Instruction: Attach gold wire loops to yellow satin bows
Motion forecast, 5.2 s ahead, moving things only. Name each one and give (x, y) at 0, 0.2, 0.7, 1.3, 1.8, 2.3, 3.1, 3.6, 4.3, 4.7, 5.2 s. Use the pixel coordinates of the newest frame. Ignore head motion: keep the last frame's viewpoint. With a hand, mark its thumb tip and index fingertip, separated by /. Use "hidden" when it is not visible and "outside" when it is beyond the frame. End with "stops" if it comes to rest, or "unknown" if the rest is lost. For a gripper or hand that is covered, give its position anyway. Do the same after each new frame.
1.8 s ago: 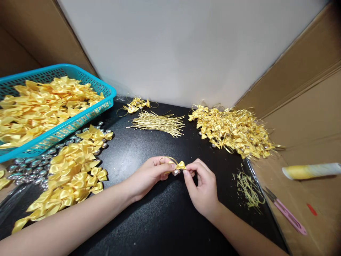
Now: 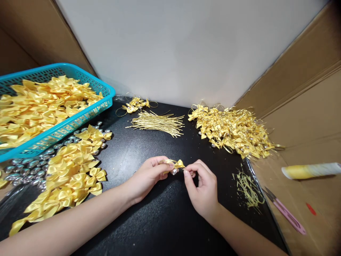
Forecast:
right hand: (187, 172)/(185, 176) (187, 171)/(184, 176) (185, 170)/(183, 175) (183, 169)/(182, 174) (183, 170)/(182, 175) (182, 169)/(183, 174) (180, 171)/(181, 174) (179, 175)/(180, 177) (180, 170)/(179, 175) stops

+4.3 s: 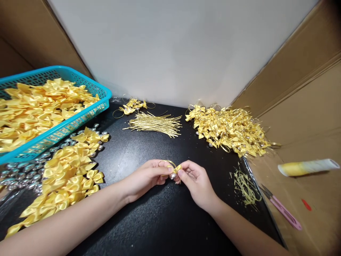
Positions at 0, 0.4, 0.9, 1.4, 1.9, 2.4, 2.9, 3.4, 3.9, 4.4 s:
left hand: (177, 171)/(174, 177) (176, 172)/(174, 175) (175, 172)/(172, 174) (173, 170)/(171, 173) (174, 170)/(171, 172) (174, 171)/(171, 172) (176, 170)/(171, 171) (176, 168)/(171, 173) (174, 165)/(170, 168) (174, 166)/(171, 168)
right hand: (177, 170)/(176, 175) (177, 171)/(177, 175) (177, 170)/(175, 176) (176, 168)/(175, 171) (176, 169)/(176, 172) (176, 171)/(176, 175) (177, 169)/(177, 173) (177, 170)/(176, 174) (179, 170)/(179, 178) (181, 171)/(181, 181)

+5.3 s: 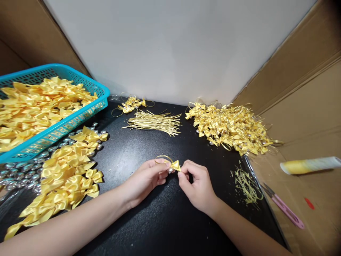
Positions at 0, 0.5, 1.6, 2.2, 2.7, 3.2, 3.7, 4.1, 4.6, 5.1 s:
right hand: (181, 174)/(187, 185) (182, 173)/(190, 184) (180, 174)/(188, 185) (178, 171)/(182, 183) (178, 168)/(176, 173) (181, 174)/(180, 177) (179, 168)/(175, 170) (184, 175)/(178, 179) (209, 156)/(208, 160) (212, 170)/(214, 167)

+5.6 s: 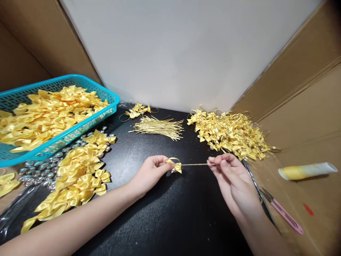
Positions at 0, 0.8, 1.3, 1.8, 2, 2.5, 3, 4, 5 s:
yellow satin bow with silver bell and gold loop: (175, 166) (179, 167) (181, 174) (181, 174) (180, 174) (181, 175) stops
left hand: (175, 165)/(174, 170) (180, 168)/(176, 172) (183, 174)/(179, 176) (182, 182)/(177, 175) (181, 180)/(177, 175) (181, 178)/(178, 176) (182, 178)/(178, 176) (181, 177)/(177, 175) (179, 177)/(175, 178)
right hand: (222, 161)/(223, 160) (209, 175)/(210, 179) (187, 184)/(183, 178) (188, 184)/(183, 188) (187, 183)/(182, 187) (188, 183)/(183, 189) (187, 185)/(183, 189) (186, 182)/(182, 187) (187, 181)/(184, 189)

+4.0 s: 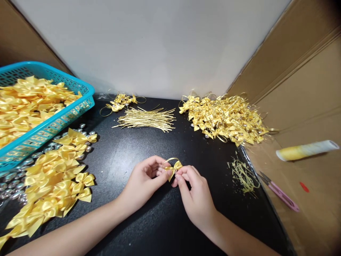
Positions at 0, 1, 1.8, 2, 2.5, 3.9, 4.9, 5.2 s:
left hand: (173, 172)/(169, 170) (171, 172)/(167, 174) (170, 170)/(169, 174) (171, 169)/(169, 174) (172, 169)/(169, 175) (172, 173)/(170, 175) stops

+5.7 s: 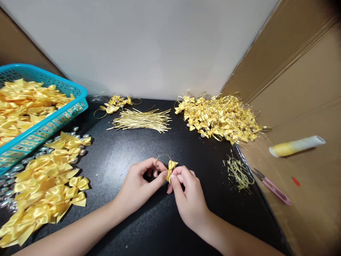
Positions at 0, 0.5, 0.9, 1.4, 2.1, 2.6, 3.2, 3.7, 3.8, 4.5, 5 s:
yellow satin bow with silver bell and gold loop: (170, 169) (172, 170) (170, 169) (171, 169) (172, 165) (173, 107) (172, 96) (168, 104) (168, 102) (171, 110) (170, 118)
left hand: (167, 172)/(165, 176) (168, 174)/(167, 181) (166, 172)/(166, 177) (169, 175)/(167, 180) (171, 170)/(172, 174) (170, 111)/(170, 115) (171, 97)/(168, 109) (166, 105)/(163, 114) (167, 106)/(163, 114) (168, 115)/(166, 120) (167, 121)/(165, 125)
right hand: (173, 177)/(171, 184) (172, 177)/(171, 185) (174, 177)/(169, 186) (173, 177)/(169, 185) (174, 170)/(172, 176) (178, 111)/(175, 105) (177, 96)/(171, 101) (177, 104)/(172, 108) (179, 103)/(174, 106) (202, 83)/(198, 88) (197, 88)/(194, 92)

